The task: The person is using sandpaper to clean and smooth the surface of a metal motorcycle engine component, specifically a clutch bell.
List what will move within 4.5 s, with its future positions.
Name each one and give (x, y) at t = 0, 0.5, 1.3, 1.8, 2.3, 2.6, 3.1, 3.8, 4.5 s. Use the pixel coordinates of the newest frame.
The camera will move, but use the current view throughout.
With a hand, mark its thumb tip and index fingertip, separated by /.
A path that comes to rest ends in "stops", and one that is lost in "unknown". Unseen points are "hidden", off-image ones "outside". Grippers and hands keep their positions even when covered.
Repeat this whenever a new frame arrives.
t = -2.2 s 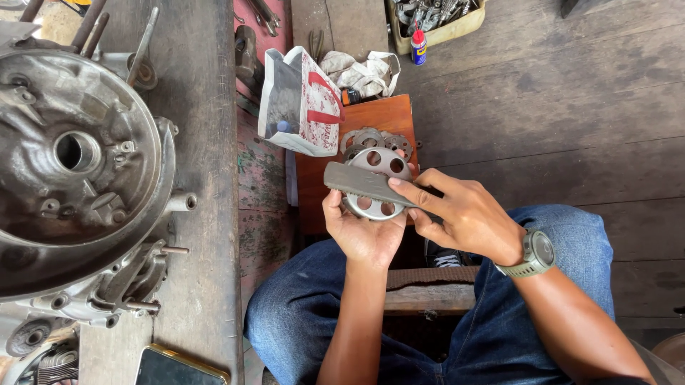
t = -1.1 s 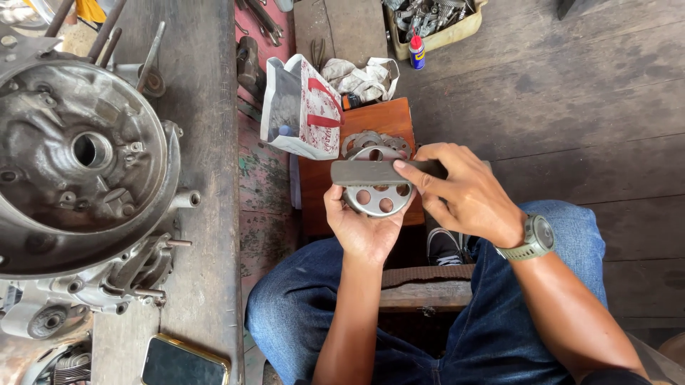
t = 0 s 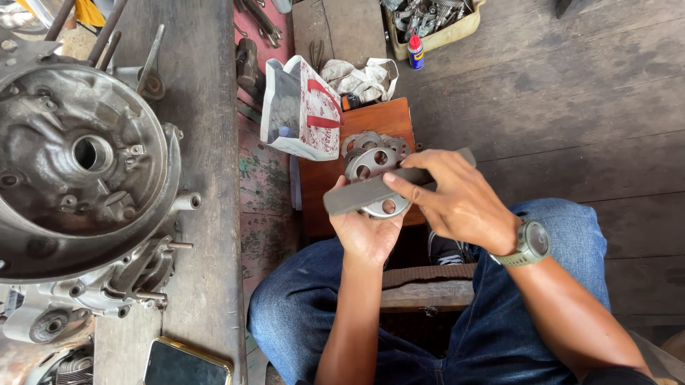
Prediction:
round perforated metal clutch bell: (380, 183) (377, 183) (374, 182) (368, 183) (362, 182) (359, 181) (354, 181) (348, 182) (346, 183)
long gray sandpaper stick: (400, 183) (399, 183) (394, 189) (400, 186) (388, 200) (392, 195) (391, 196) (393, 195) (399, 189)
left hand: (342, 173)/(368, 165) (340, 175)/(369, 168) (331, 170)/(370, 163) (326, 179)/(359, 175) (315, 171)/(352, 182) (315, 172)/(347, 199) (308, 176)/(342, 182) (304, 178)/(338, 187) (305, 181)/(337, 166)
right hand: (422, 191)/(389, 183) (421, 192)/(388, 183) (418, 197)/(384, 188) (419, 194)/(389, 184) (406, 204)/(376, 201) (412, 203)/(379, 196) (413, 203)/(379, 198) (416, 200)/(383, 194) (419, 196)/(390, 190)

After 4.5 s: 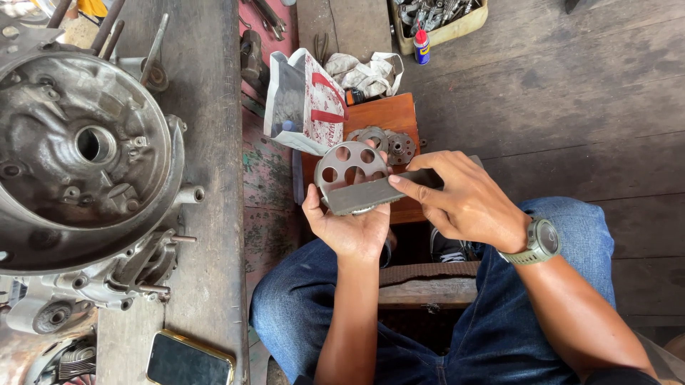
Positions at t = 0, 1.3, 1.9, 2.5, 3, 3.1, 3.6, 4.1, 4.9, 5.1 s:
round perforated metal clutch bell: (351, 178) (349, 179) (347, 179) (344, 179) (346, 179) (353, 180) (363, 182) stops
left hand: (310, 175)/(342, 160) (311, 182)/(334, 153) (308, 180)/(335, 147) (306, 184)/(331, 150) (305, 181)/(329, 147) (313, 184)/(338, 152) (322, 183)/(348, 153) (320, 183)/(343, 152) (328, 179)/(351, 150) (325, 179)/(349, 149)
right hand: (425, 192)/(396, 185) (427, 193)/(403, 179) (424, 200)/(396, 182) (421, 206)/(393, 187) (419, 201)/(393, 180) (425, 195)/(400, 171) stops

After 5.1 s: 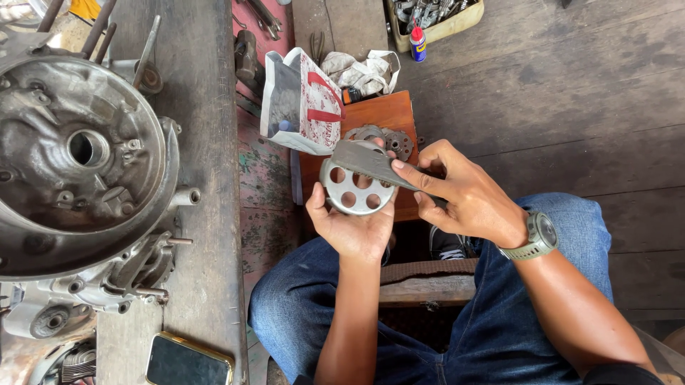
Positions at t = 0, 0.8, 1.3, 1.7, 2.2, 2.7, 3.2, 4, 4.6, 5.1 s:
round perforated metal clutch bell: (359, 179) (357, 180) (354, 180) (360, 179) (358, 181) (358, 179) (362, 178) (374, 182) (365, 181) (366, 182)
left hand: (319, 178)/(342, 148) (319, 182)/(338, 154) (314, 184)/(336, 163) (319, 180)/(345, 143) (318, 177)/(342, 144) (315, 178)/(340, 149) (317, 172)/(347, 157) (332, 167)/(363, 144) (323, 167)/(348, 152) (325, 171)/(354, 152)

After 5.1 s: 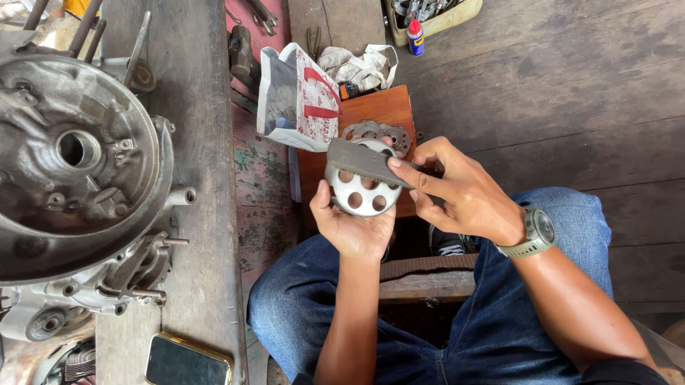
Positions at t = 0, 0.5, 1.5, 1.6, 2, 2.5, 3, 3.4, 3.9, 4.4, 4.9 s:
round perforated metal clutch bell: (364, 179) (362, 179) (355, 178) (351, 178) (350, 177) (345, 175) stops
long gray sandpaper stick: (399, 171) (399, 171) (397, 175) (396, 175) (395, 176) (393, 179) (394, 183) (392, 186) (387, 198) (387, 200) (393, 188)
left hand: (322, 168)/(352, 148) (322, 173)/(347, 153) (312, 173)/(338, 148) (310, 172)/(336, 147) (310, 169)/(335, 152) (306, 174)/(332, 150) (303, 173)/(326, 150) (301, 177)/(326, 150) (294, 172)/(321, 155) (292, 172)/(324, 159) (298, 170)/(328, 162)
right hand: (414, 187)/(390, 165) (414, 188)/(390, 166) (412, 189)/(387, 167) (410, 190)/(386, 170) (412, 191)/(386, 170) (408, 192)/(382, 175) (409, 194)/(383, 178) (408, 200)/(378, 183) (403, 210)/(373, 197) (403, 214)/(374, 201) (409, 204)/(391, 198)

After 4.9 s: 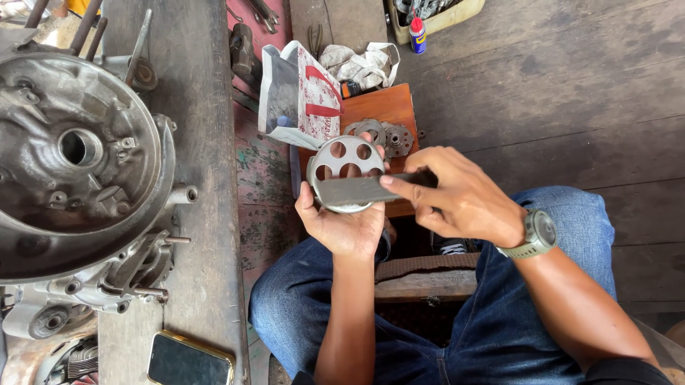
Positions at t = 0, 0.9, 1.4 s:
right hand: (412, 202)/(394, 197) (422, 191)/(387, 185) (418, 200)/(382, 194)

